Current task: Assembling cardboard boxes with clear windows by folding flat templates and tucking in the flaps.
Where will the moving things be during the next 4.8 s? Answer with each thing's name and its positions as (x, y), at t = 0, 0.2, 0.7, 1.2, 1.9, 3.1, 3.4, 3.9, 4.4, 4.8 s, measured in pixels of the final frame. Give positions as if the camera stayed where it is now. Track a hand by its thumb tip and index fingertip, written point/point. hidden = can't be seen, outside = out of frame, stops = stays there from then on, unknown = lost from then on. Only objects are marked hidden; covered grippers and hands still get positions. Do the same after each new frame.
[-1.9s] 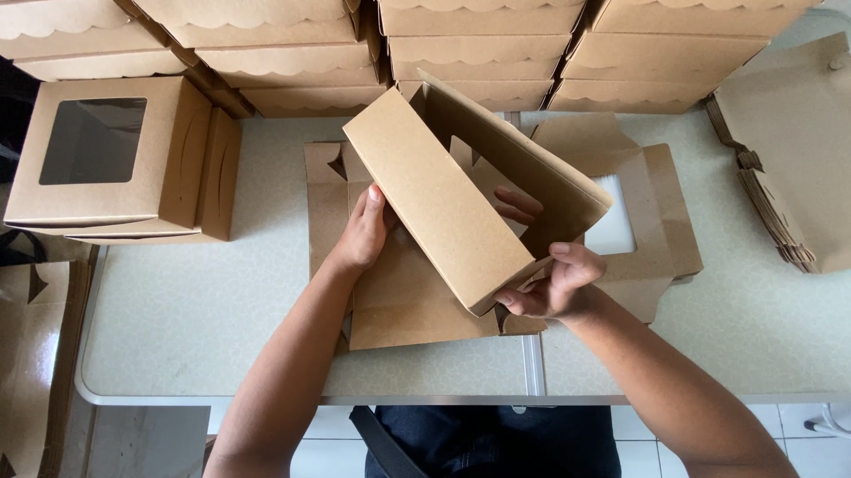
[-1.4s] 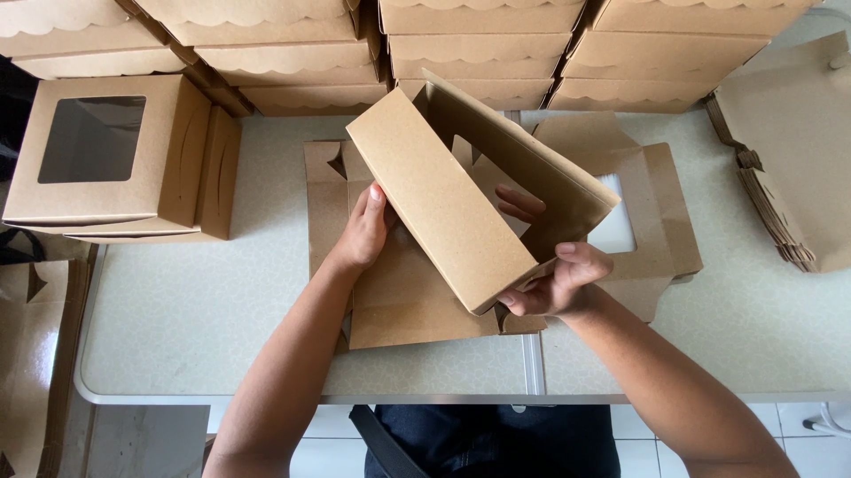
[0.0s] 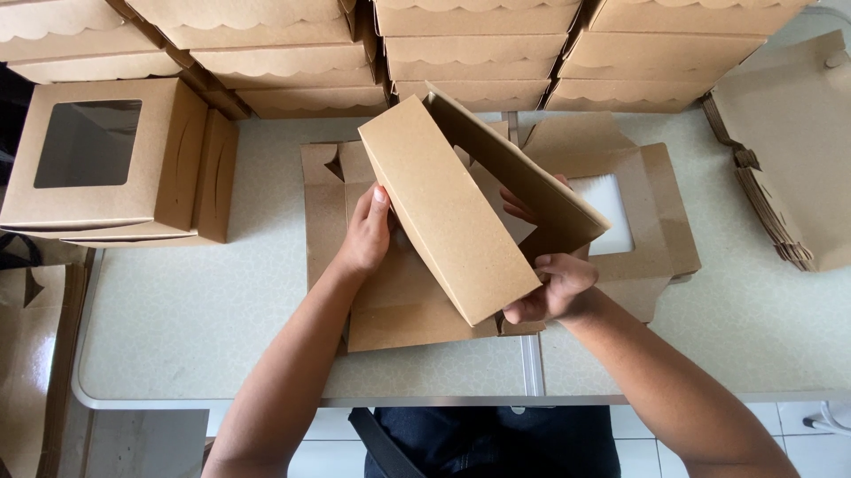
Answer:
brown cardboard box with clear window: (472, 199) (473, 199) (448, 189) (448, 190) (444, 190) (462, 193) (468, 197) (487, 207) (487, 205) (479, 203)
left hand: (381, 183)/(419, 183) (394, 196)/(405, 154) (467, 307)/(436, 245) (459, 294)/(428, 254) (454, 292)/(421, 256) (485, 325)/(496, 290) (479, 322)/(479, 293) (465, 335)/(471, 306) (476, 331)/(466, 302) (475, 332)/(474, 305)
right hand: (501, 297)/(558, 274) (488, 308)/(543, 268) (472, 290)/(519, 269) (469, 290)/(521, 270) (486, 285)/(521, 270) (492, 324)/(527, 277) (506, 319)/(536, 277) (508, 336)/(525, 282) (496, 348)/(526, 288) (483, 341)/(527, 290)

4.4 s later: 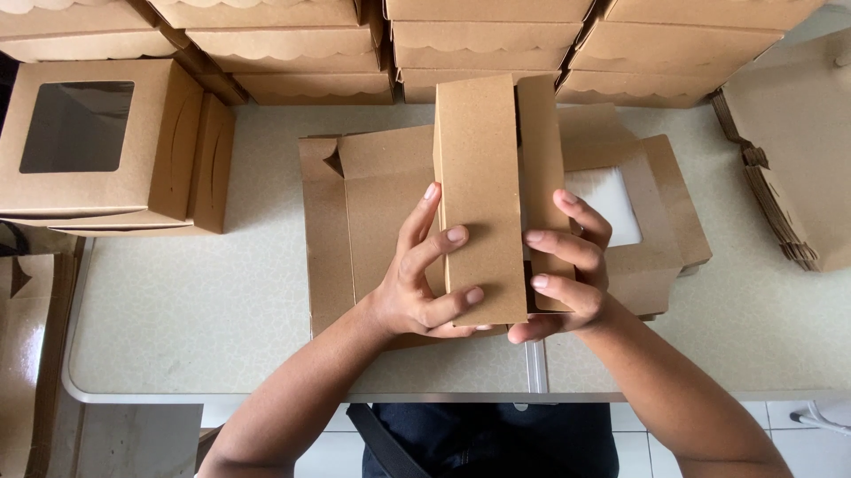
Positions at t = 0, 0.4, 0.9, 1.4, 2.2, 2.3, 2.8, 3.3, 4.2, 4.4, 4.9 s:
brown cardboard box with clear window: (500, 199) (492, 197) (483, 175) (526, 174) (525, 188) (527, 189) (538, 164) (461, 133) (447, 135) (439, 137) (436, 138)
left hand: (486, 329)/(479, 299) (486, 330)/(487, 303) (493, 315)/(522, 284) (446, 224)/(397, 158) (463, 260)/(443, 184) (470, 262)/(451, 190) (486, 250)/(507, 229) (472, 238)/(503, 210) (485, 229)/(460, 174) (475, 221)/(453, 181) (472, 221)/(455, 196)
right hand: (506, 346)/(539, 285) (492, 339)/(540, 288) (491, 269)/(581, 213) (584, 227)/(649, 132) (598, 159)/(646, 129) (591, 162)/(658, 125) (519, 252)/(559, 231) (517, 225)/(532, 218) (543, 224)/(558, 225) (522, 231)/(539, 232) (492, 225)/(501, 221)

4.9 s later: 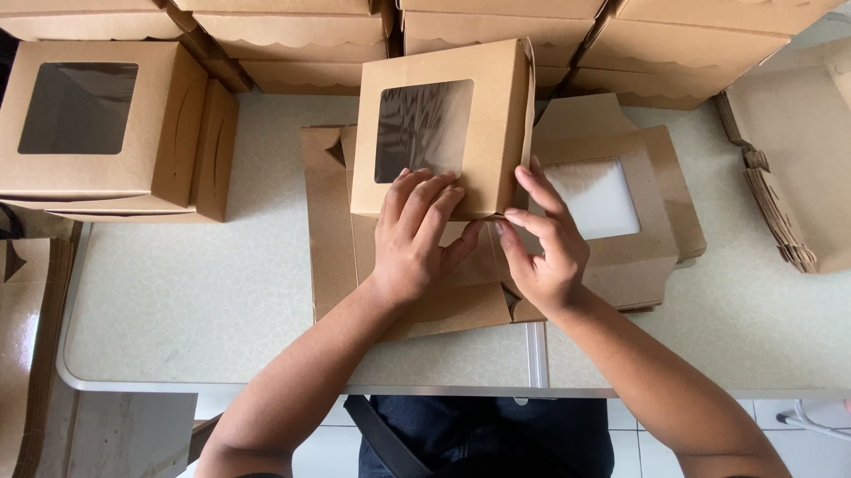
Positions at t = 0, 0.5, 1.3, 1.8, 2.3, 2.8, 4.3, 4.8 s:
brown cardboard box with clear window: (445, 130) (442, 127) (433, 129) (475, 152) (522, 212) (499, 215) (416, 215) (427, 219)
left hand: (478, 214)/(462, 189) (480, 211)/(472, 199) (490, 221)/(498, 197) (469, 280)/(457, 253) (453, 303)/(436, 253) (386, 248)/(389, 183) (298, 218)/(342, 155) (316, 247)/(346, 155)
right hand: (499, 219)/(508, 215) (499, 215)/(519, 188) (491, 234)/(503, 208) (504, 265)/(510, 216) (601, 254)/(637, 150) (566, 266)/(606, 199) (509, 258)/(532, 179) (481, 254)/(509, 203)

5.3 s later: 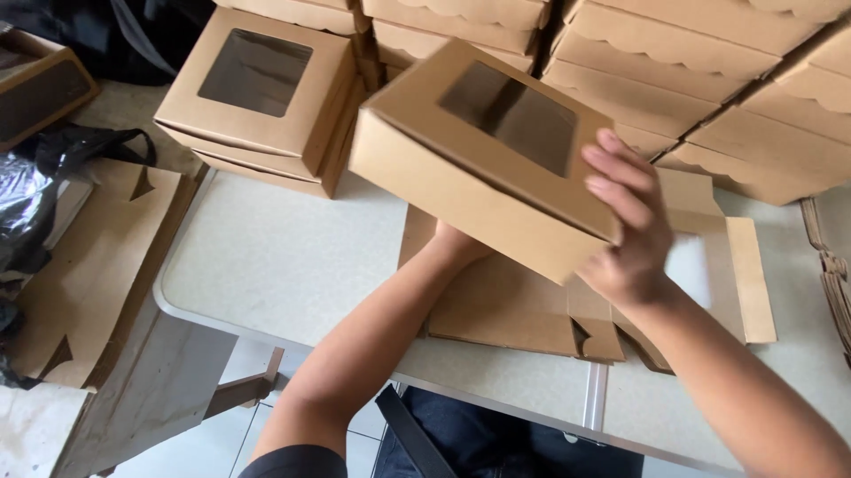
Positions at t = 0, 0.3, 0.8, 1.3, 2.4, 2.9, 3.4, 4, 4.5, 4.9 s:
brown cardboard box with clear window: (489, 157) (313, 104) (242, 71) (238, 54) (255, 56) stops
brown cardboard box template with clear window: (558, 272) (558, 272) (558, 272) (558, 272) (558, 272) (558, 272) (561, 257) (568, 260) (588, 274) (591, 273)
left hand: (488, 188)/(492, 149) (511, 197)/(499, 152) (530, 218)/(517, 169) (527, 226)/(520, 169) (530, 220)/(517, 173) (525, 221)/(513, 174) (524, 222)/(510, 168) (533, 225)/(527, 166) (548, 228)/(549, 178) (548, 228)/(553, 171)
right hand: (545, 246)/(591, 182) (380, 173)/(379, 119) (304, 183)/(275, 98) (280, 141)/(237, 111) (211, 170)/(185, 139) (267, 250)/(253, 232) (640, 218)/(653, 187) (638, 236)/(662, 181) (656, 254)/(685, 194) (661, 255)/(689, 192)

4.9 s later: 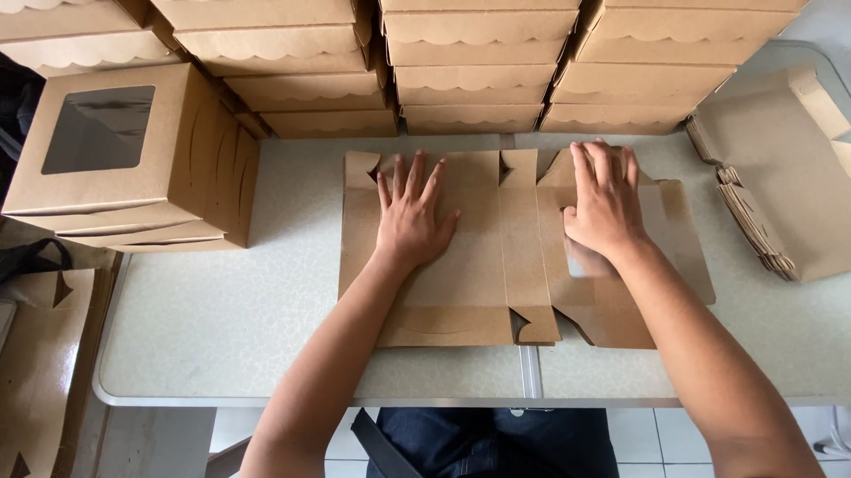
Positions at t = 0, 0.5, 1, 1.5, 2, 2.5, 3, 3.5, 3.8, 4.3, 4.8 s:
brown cardboard box template with clear window: (508, 247) (507, 248) (505, 251) (506, 252) (508, 246) (483, 212) (486, 149) (471, 153) (484, 157) (474, 189) (468, 188)
left hand: (456, 216)/(442, 163) (452, 212)/(445, 156) (429, 192)/(429, 190) (433, 194)/(445, 192) (435, 184)/(440, 186) (371, 157)/(377, 152) (285, 138)/(297, 128) (332, 163)/(336, 154) (386, 226)/(387, 216) (413, 207)/(408, 205) (389, 187)/(367, 172)
right hand: (575, 210)/(574, 146) (585, 204)/(583, 149) (583, 205)/(577, 150) (581, 205)/(560, 165) (590, 173)/(588, 157) (700, 151)/(751, 114) (735, 197)/(621, 184) (549, 216)/(566, 157) (570, 194)/(591, 150) (548, 165)/(547, 168) (565, 153)/(564, 139)

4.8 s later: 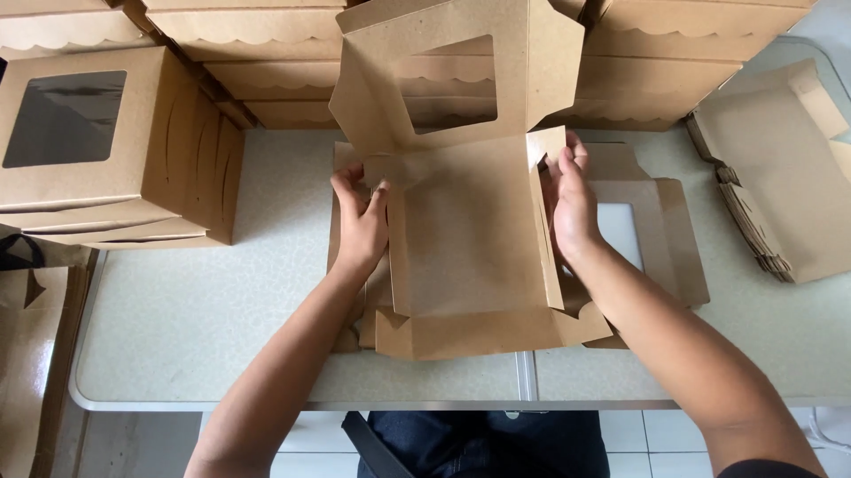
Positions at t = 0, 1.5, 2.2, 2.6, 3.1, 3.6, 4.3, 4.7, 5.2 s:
brown cardboard box template with clear window: (465, 186) (455, 200) (477, 194) (493, 208) (492, 214) (481, 207) (473, 206) stops
left hand: (382, 183)/(359, 167) (394, 196)/(385, 170) (392, 191)/(400, 160) (414, 226)/(419, 174) (415, 220)/(421, 204) (409, 210)/(416, 219) (397, 207)/(410, 190) (400, 205)/(418, 181) (396, 201)/(422, 186)
right hand: (565, 150)/(563, 135) (523, 187)/(513, 171) (557, 188)/(553, 181) (559, 182)/(547, 174) (554, 187)/(543, 179) (560, 187)/(555, 176) (545, 197)/(537, 189) (538, 206)/(530, 194) (531, 176)/(558, 143)

